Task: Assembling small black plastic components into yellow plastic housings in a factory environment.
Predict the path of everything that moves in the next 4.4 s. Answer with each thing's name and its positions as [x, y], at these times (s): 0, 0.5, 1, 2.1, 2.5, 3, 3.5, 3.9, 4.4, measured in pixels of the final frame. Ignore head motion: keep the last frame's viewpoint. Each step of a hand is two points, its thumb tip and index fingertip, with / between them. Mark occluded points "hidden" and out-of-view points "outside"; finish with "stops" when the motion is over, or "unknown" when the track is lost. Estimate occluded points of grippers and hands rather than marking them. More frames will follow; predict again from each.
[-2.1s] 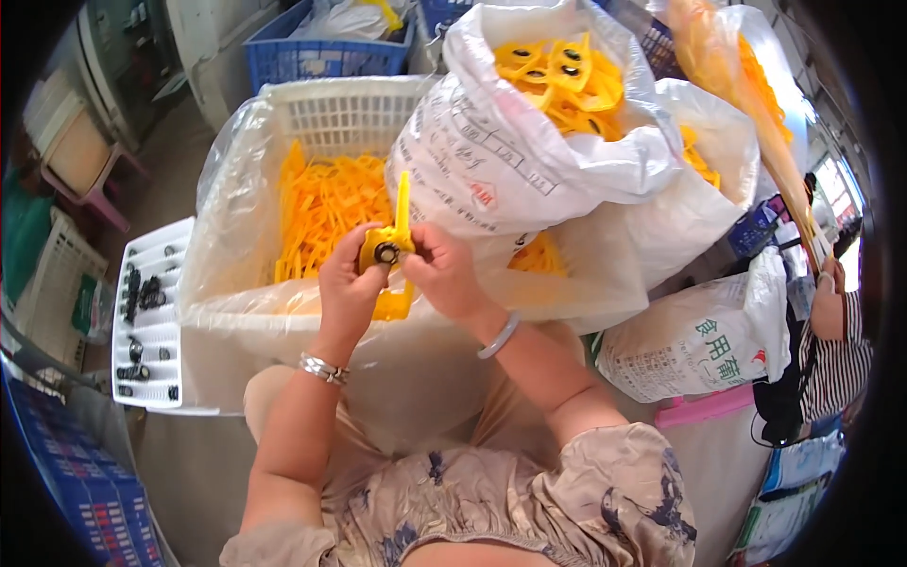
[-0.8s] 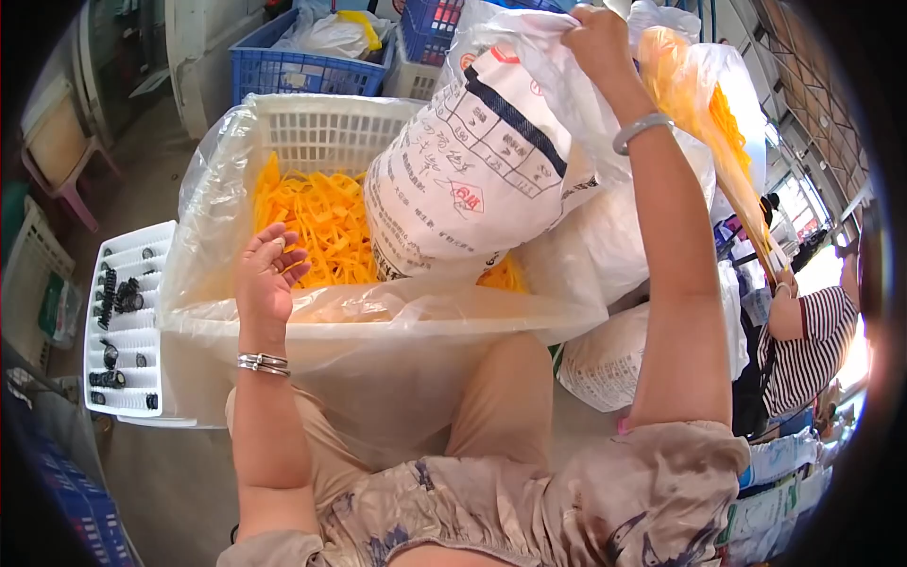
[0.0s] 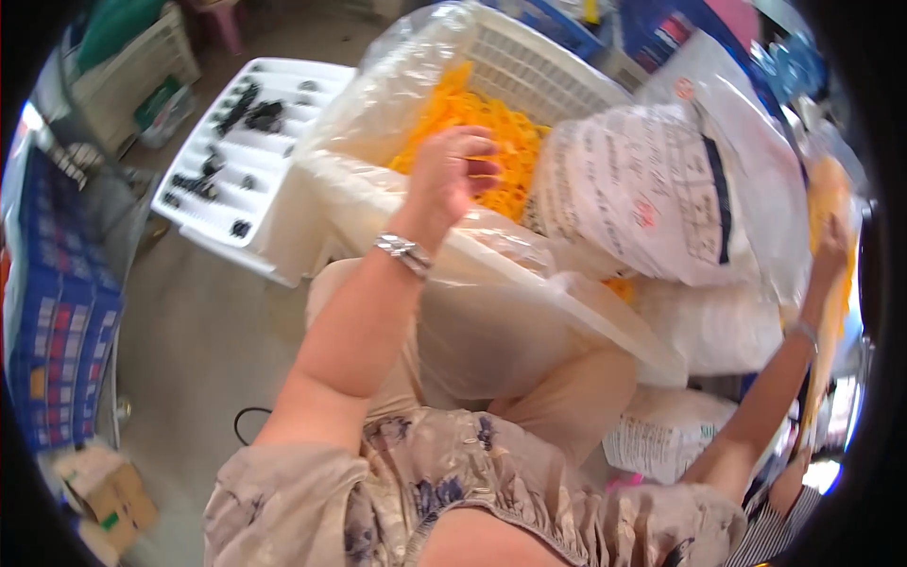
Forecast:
stack of black plastic rings: [213, 164] [213, 164] [219, 167] [509, 179] [517, 168] [531, 152] [550, 129] [599, 225] [600, 254]
yellow plastic housing: hidden hidden hidden hidden hidden hidden [516, 111] [550, 164] [567, 207]
yellow plastic housing: hidden hidden hidden hidden hidden hidden [506, 158] [537, 231] [579, 199]
left hand: [484, 142]/[485, 132] [542, 226]/[544, 225] [559, 285]/[568, 260] [468, 157]/[468, 150] [456, 152]/[463, 143] [458, 154]/[468, 145] [471, 120]/[463, 94] [537, 159]/[556, 157] [589, 241]/[594, 173]
right hand: [821, 226]/[828, 217] [371, 104]/[358, 94] [250, 169]/[220, 164] [498, 162]/[498, 169] [463, 218]/[470, 213] [466, 207]/[468, 203] [524, 116]/[519, 114] [575, 193]/[566, 187] [602, 215]/[590, 216]

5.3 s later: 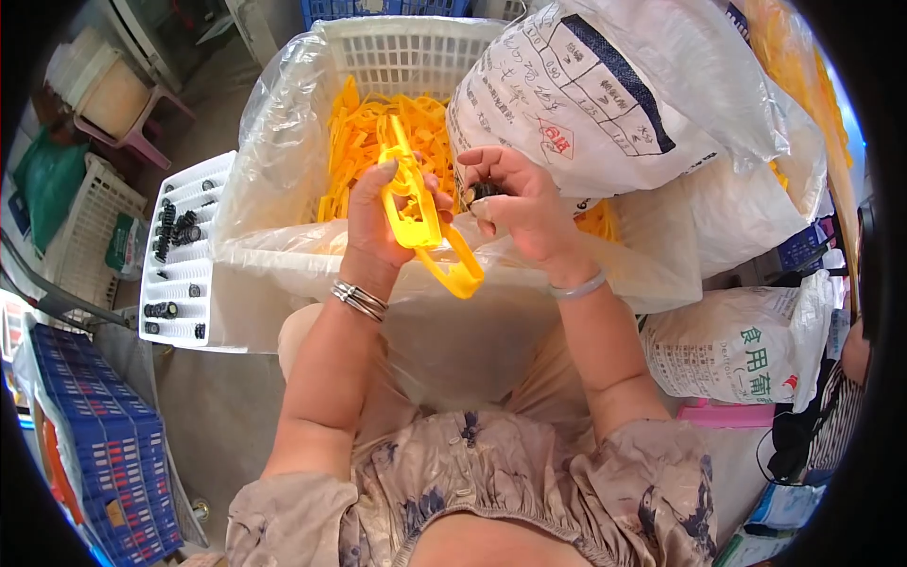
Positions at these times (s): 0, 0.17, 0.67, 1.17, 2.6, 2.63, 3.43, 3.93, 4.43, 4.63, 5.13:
stack of black plastic rings: [485, 193] [491, 189] [474, 200] [475, 196] [473, 195] [473, 196] [478, 197] [476, 198] [485, 204] [495, 209] [496, 200]
yellow plastic housing: [410, 191] [441, 208] [451, 217] [436, 211] [461, 216] stops
left hand: [391, 176]/[418, 155] [420, 180]/[437, 155] [447, 193]/[444, 170] [419, 181]/[426, 158] [425, 170]/[459, 166] [426, 170]/[460, 167] [436, 167]/[464, 153] [440, 171]/[465, 159] [439, 172]/[466, 163] [438, 171]/[464, 163] [446, 173]/[465, 161]
right hand: [487, 206]/[463, 169] [483, 207]/[470, 160] [473, 214]/[452, 173] [473, 206]/[459, 173] [470, 208]/[469, 175] [470, 208]/[469, 175] [474, 201]/[479, 176] [474, 205]/[480, 180] [480, 209]/[477, 181] [481, 209]/[482, 184] [482, 198]/[484, 192]

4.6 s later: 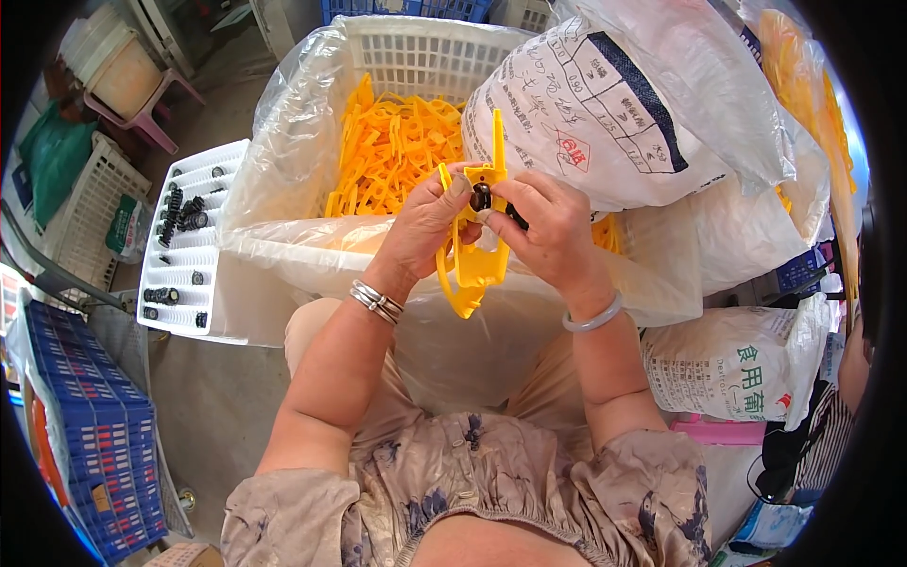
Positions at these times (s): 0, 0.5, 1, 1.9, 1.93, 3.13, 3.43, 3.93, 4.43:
left hand: [459, 174]/[484, 169] [467, 177]/[485, 167] [469, 183]/[476, 193] [460, 174]/[466, 185] [461, 175]/[468, 185] [474, 194]/[476, 189] [475, 200]/[478, 191] [460, 194]/[469, 183] [465, 195]/[475, 185]

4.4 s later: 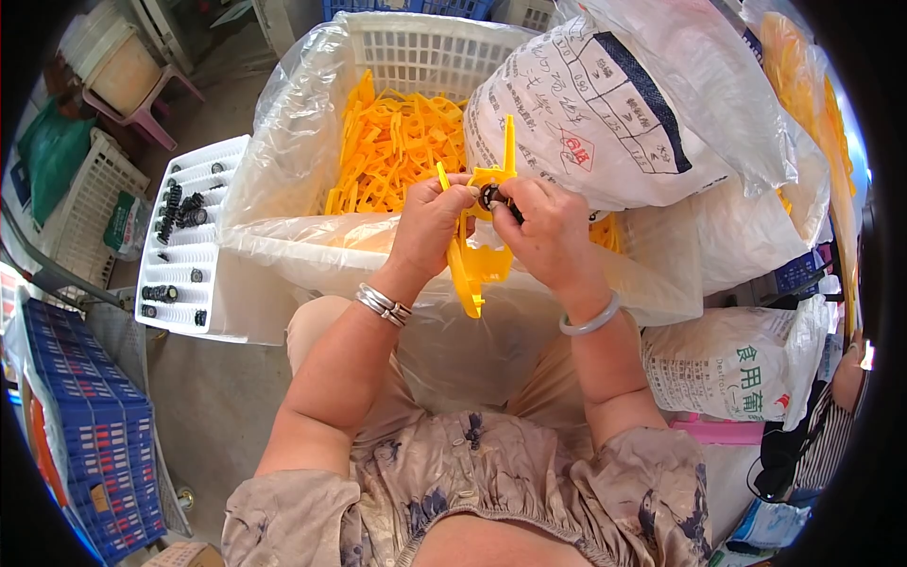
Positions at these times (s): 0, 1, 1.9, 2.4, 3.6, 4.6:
stack of black plastic rings: [513, 210] [508, 212] [547, 194] [548, 196] [780, 59] [524, 239]
yellow plastic housing: [459, 258] [463, 262] hidden hidden [431, 224] [429, 185]
left hand: [470, 193]/[480, 183] [485, 199]/[491, 189] [482, 194]/[496, 189] [480, 199]/[497, 190] [361, 141]/[408, 138] [449, 174]/[441, 137]
right hand: [507, 205]/[508, 193] [504, 208]/[509, 202] [522, 197]/[523, 199] [522, 200]/[520, 201] [780, 32]/[774, 31] [517, 211]/[504, 200]

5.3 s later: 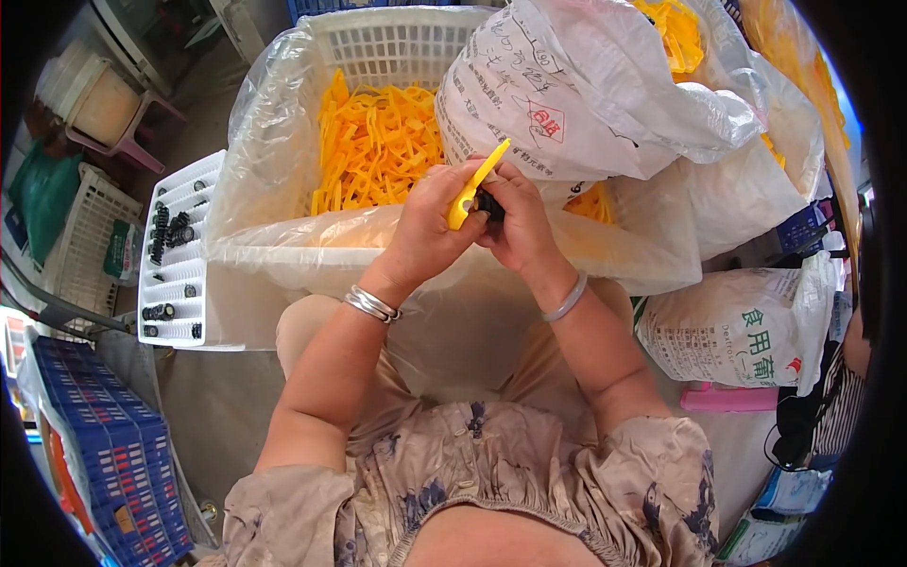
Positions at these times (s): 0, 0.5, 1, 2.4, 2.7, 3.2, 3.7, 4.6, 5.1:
stack of black plastic rings: [489, 207] [481, 206] [484, 203] [487, 208] [488, 212] [494, 218] [512, 216] [473, 211] [472, 212]
yellow plastic housing: [466, 198] [446, 184] [432, 188] [443, 198] [441, 198] [437, 211] [438, 205] [450, 219] [447, 216]
left hand: [471, 212]/[486, 165] [472, 203]/[463, 151] [459, 198]/[453, 151] [468, 204]/[469, 152] [470, 206]/[468, 148] [459, 207]/[461, 147] [414, 153]/[458, 143] [413, 155]/[467, 167] [415, 155]/[453, 163]
right hand: [488, 170]/[470, 161] [489, 170]/[472, 176] [492, 179]/[479, 186] [488, 188]/[474, 181] [489, 192]/[472, 182] [480, 224]/[473, 188] [489, 224]/[489, 191] [467, 216]/[466, 187] [470, 212]/[470, 192]

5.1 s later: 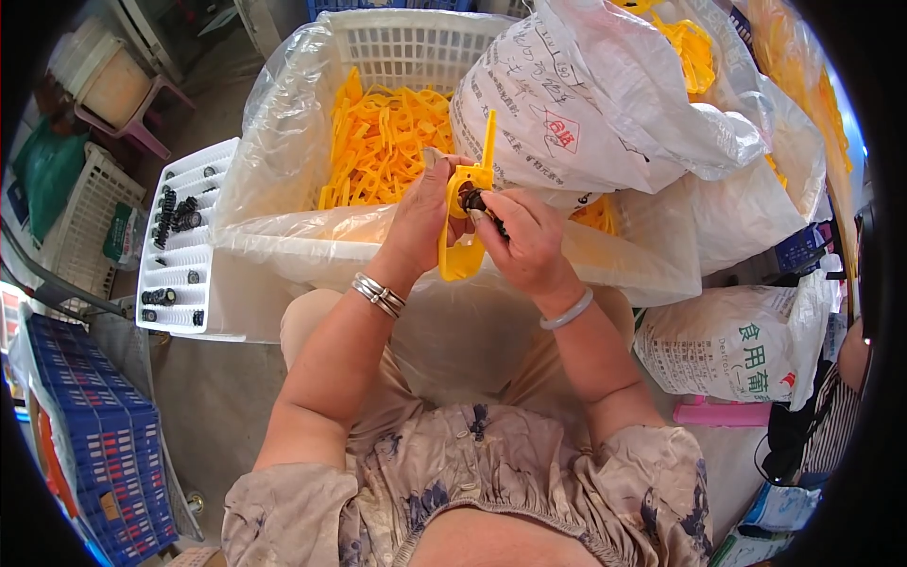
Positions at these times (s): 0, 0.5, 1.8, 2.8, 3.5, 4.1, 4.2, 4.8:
stack of black plastic rings: [489, 214] [491, 213] [508, 216] [502, 214] [560, 192] [539, 202] [539, 202] [532, 201]
yellow plastic housing: [463, 217] [467, 219] [475, 214] [480, 207] [480, 204] [489, 210] [489, 210] [480, 210]
small black ring component: [471, 198] [473, 199] [485, 197] [485, 192] [482, 184] [493, 197] [493, 198] [484, 196]
left hand: [436, 155]/[473, 165] [444, 158]/[473, 172] [486, 209]/[496, 190] [478, 198]/[494, 177] [467, 184]/[488, 166] [475, 197]/[493, 181] [475, 198]/[493, 182] [487, 210]/[491, 176]
right hand: [487, 214]/[489, 194] [485, 212]/[488, 192] [495, 209]/[500, 193] [489, 207]/[497, 191] [526, 183]/[526, 168] [515, 200]/[509, 199] [515, 201]/[509, 200] [506, 198]/[500, 200]

